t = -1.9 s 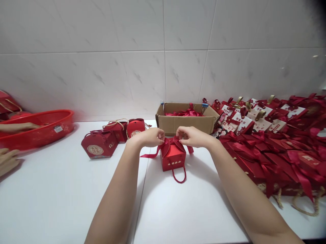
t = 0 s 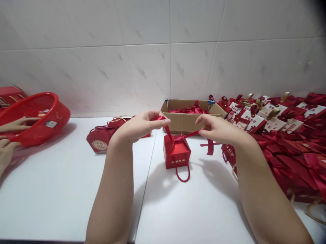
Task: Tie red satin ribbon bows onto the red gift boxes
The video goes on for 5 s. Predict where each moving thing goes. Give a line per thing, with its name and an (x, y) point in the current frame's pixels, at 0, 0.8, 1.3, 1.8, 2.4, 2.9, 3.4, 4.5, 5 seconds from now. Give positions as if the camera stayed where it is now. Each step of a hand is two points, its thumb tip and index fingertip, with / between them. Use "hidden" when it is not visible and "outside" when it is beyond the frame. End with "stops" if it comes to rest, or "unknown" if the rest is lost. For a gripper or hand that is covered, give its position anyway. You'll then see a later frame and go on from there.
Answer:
red gift box with red cord handle: (177, 152) (177, 153) (177, 152) (180, 154) (184, 171) (189, 173) (187, 175) stops
red satin ribbon: (177, 138) (177, 137) (178, 137) (182, 140) (189, 154) (193, 158) (191, 162) (198, 117) (192, 141)
left hand: (170, 122)/(166, 126) (166, 95)/(159, 105) (167, 101)/(167, 97) (165, 101)/(166, 95) (176, 102)/(161, 82) (176, 110)/(170, 108) (188, 112)/(181, 108) (198, 123)/(194, 119) (190, 138)/(184, 145)
right hand: (201, 133)/(197, 126) (209, 129)/(205, 125) (221, 111)/(211, 116) (222, 100)/(218, 104) (252, 86)/(237, 96) (250, 85)/(239, 94) (215, 99)/(215, 102) (207, 105)/(203, 127) (204, 142)/(198, 150)

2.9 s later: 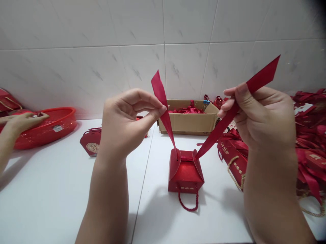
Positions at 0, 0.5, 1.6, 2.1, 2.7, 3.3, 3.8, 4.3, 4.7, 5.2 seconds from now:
red gift box with red cord handle: (185, 173) (183, 175) (183, 175) (183, 175) (183, 175) (183, 175) (183, 175) (182, 179) (180, 184) (180, 180)
red satin ribbon: (186, 157) (185, 161) (192, 117) (187, 141) (184, 135) (184, 131) (186, 142) (183, 165) (181, 169) (180, 168)
left hand: (169, 111)/(162, 108) (181, 112)/(174, 108) (191, 123)/(187, 119) (185, 137)/(179, 145) (182, 135)/(188, 140) (179, 128)/(183, 125) (133, 137)/(141, 132) (116, 165)/(117, 153) (122, 171)/(126, 160) (178, 176)/(174, 155)
right hand: (239, 85)/(229, 94) (207, 98)/(208, 101) (199, 105)/(197, 126) (197, 141)/(193, 150) (200, 132)/(198, 142) (190, 129)/(193, 140) (233, 136)/(223, 133) (261, 163)/(263, 168) (255, 176)/(248, 169) (185, 182)/(179, 154)

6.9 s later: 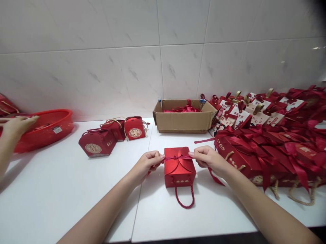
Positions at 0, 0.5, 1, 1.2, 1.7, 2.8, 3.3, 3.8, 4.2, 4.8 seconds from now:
red gift box with red cord handle: (179, 167) (180, 167) (181, 172) (183, 173) (189, 178) (186, 176) (189, 177) (188, 177) stops
red satin ribbon: (179, 157) (179, 158) (180, 162) (181, 162) (192, 158) (186, 161) (185, 159) (182, 152) (182, 152) (184, 153)
left hand: (165, 157)/(153, 163) (163, 157)/(153, 162) (170, 166)/(158, 162) (167, 158)/(160, 145) (198, 152)/(192, 154) (176, 159)/(164, 166) (175, 156)/(162, 162) (176, 128)/(177, 124) (178, 149)/(177, 154) (185, 157)/(182, 154)
right hand: (189, 154)/(204, 161) (193, 155)/(206, 163) (204, 155)/(201, 160) (199, 153)/(193, 155) (193, 157)/(186, 159) (190, 160)/(189, 160) (186, 157)/(186, 158) (180, 156)/(187, 166) (183, 154)/(185, 163) (186, 154)/(191, 146)

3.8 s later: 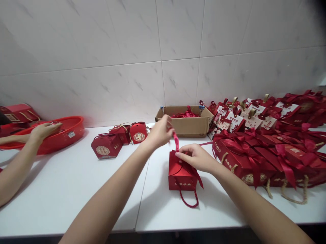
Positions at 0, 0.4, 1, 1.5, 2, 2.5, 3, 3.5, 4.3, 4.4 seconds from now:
red satin ribbon: (179, 152) (179, 152) (181, 153) (177, 154) (179, 154) (178, 153) (179, 156) (180, 158) stops
left hand: (174, 132)/(175, 127) (176, 150)/(175, 154) (181, 156)/(179, 154) (179, 156)/(179, 157) (175, 156)/(178, 157) (175, 152)/(173, 149) (176, 158)/(178, 157) (175, 159)/(178, 159) (173, 159)/(177, 160) (171, 159)/(175, 160)
right hand: (177, 154)/(183, 163) (179, 153)/(181, 161) (182, 153)/(187, 147) (182, 156)/(177, 156) (180, 157)/(181, 160) (178, 154)/(178, 160) (184, 154)/(182, 158) (187, 161)/(186, 162) (185, 158)/(185, 158) (186, 160)/(183, 160)

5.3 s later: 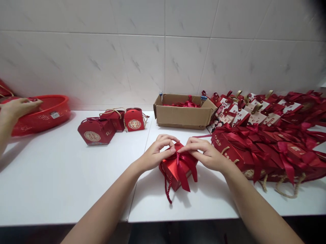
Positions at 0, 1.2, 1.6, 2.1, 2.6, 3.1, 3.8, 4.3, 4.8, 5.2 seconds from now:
left hand: (176, 149)/(176, 155) (175, 152)/(168, 154) (179, 152)/(172, 151) (182, 153)/(171, 152) (181, 149)/(171, 151) (183, 156)/(166, 154) (181, 157)/(166, 156) (172, 148)/(174, 153) (171, 152)/(173, 152) (170, 151)/(176, 149)
right hand: (189, 150)/(179, 154) (194, 154)/(179, 158) (187, 151)/(182, 151) (185, 148)/(181, 148) (185, 149)/(181, 149) (186, 148)/(182, 143) (187, 148)/(187, 144) (187, 147)/(184, 151) (181, 153)/(177, 157) (181, 153)/(177, 155)

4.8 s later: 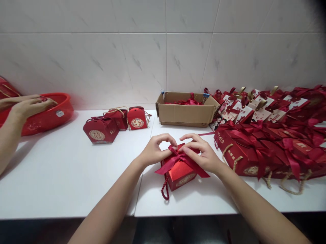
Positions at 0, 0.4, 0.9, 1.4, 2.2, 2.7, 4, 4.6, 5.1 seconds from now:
left hand: (174, 148)/(176, 149) (173, 147)/(180, 146) (174, 145)/(178, 141) (170, 151)/(181, 143) (172, 147)/(175, 148) (170, 151)/(176, 150) (171, 146)/(174, 147) (172, 148)/(176, 153) (171, 156)/(173, 155)
right hand: (185, 149)/(180, 154) (185, 149)/(181, 152) (181, 158)/(179, 157) (182, 154)/(180, 158) (181, 156)/(180, 158) (182, 156)/(181, 157) (182, 155)/(181, 158) (181, 159)/(181, 159) (181, 159)/(180, 161)

